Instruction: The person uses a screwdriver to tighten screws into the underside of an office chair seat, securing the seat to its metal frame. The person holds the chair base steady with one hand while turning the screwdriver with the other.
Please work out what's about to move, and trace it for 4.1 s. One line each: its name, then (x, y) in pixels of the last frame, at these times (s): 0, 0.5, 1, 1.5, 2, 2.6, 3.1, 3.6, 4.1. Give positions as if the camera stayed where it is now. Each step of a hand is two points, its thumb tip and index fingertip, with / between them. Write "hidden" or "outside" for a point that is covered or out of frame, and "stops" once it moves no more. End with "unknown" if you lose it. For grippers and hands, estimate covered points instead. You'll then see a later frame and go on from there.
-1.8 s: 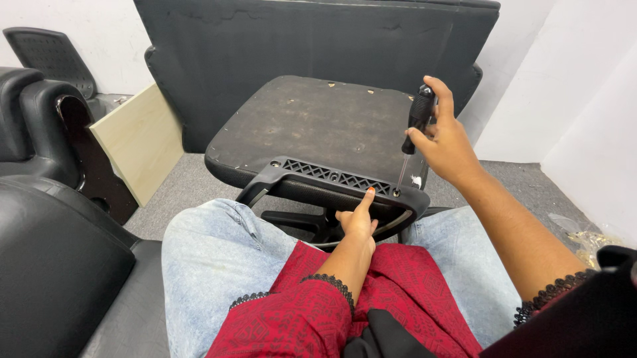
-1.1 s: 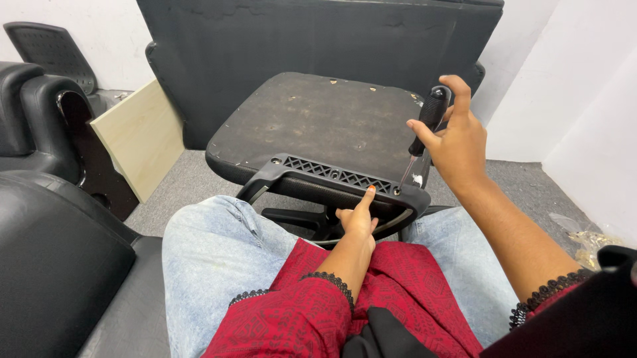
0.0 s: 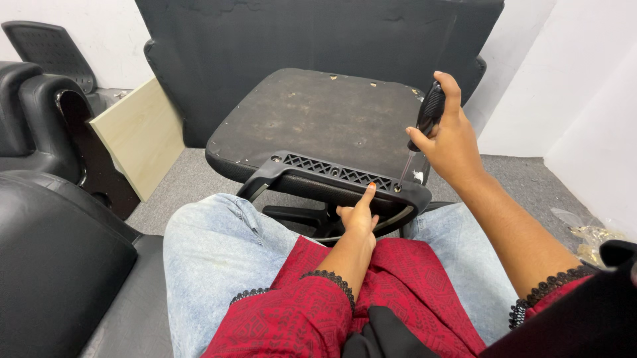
right hand: (412, 130)/(439, 73) (406, 133)/(433, 78) (408, 136)/(431, 76) (419, 106)/(433, 74) (411, 113)/(434, 80) (415, 118)/(445, 69) (422, 111)/(455, 63) (419, 114)/(453, 66) (416, 125)/(437, 68)

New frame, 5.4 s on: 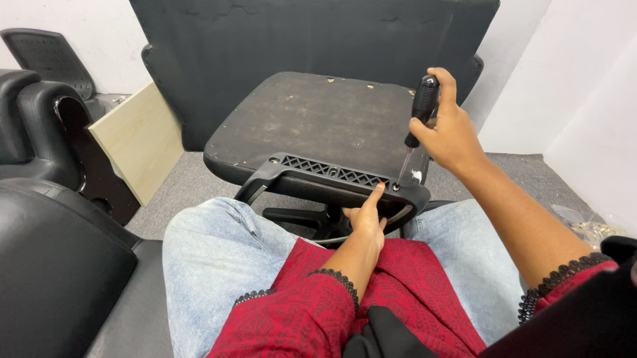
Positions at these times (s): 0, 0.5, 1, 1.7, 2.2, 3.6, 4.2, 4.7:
small glossy black screwdriver: (415, 129) (408, 129) (411, 127) (410, 131) (418, 134) (581, 282) outside outside
metal screw: (395, 186) (393, 186) (393, 185) (393, 187) (392, 188) (409, 188) stops
left hand: (382, 188)/(346, 202) (391, 189)/(350, 199) (389, 189)/(344, 202) (389, 190)/(346, 198) (388, 191)/(346, 202) (519, 236)/(519, 214) (546, 318)/(540, 298) (548, 327)/(538, 303)
right hand: (414, 123)/(435, 69) (399, 132)/(422, 73) (408, 120)/(432, 65) (415, 110)/(429, 71) (409, 112)/(441, 81) (590, 311)/(589, 299) outside outside

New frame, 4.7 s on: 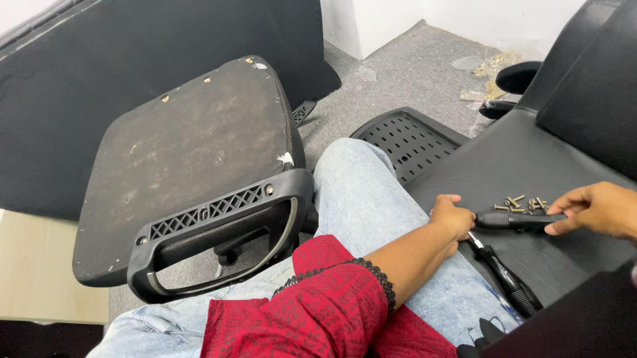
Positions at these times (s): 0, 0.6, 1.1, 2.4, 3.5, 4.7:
large screwdriver with ribbed black handle: (541, 221) (492, 180) (391, 169) (233, 132) (203, 150) (188, 159)
metal screw: (269, 189) (269, 189) (269, 189) (269, 189) (248, 194) (244, 199)
left hand: (471, 218)/(458, 198) (474, 208)/(470, 204) (396, 163)/(399, 152) (251, 188)/(271, 200) (251, 186)/(254, 206) (255, 186)/(254, 204)
right hand: (549, 232)/(554, 216) (489, 179)/(493, 186) (390, 158)/(387, 158) (246, 131)/(248, 87) (235, 129)/(224, 67) (227, 129)/(194, 77)

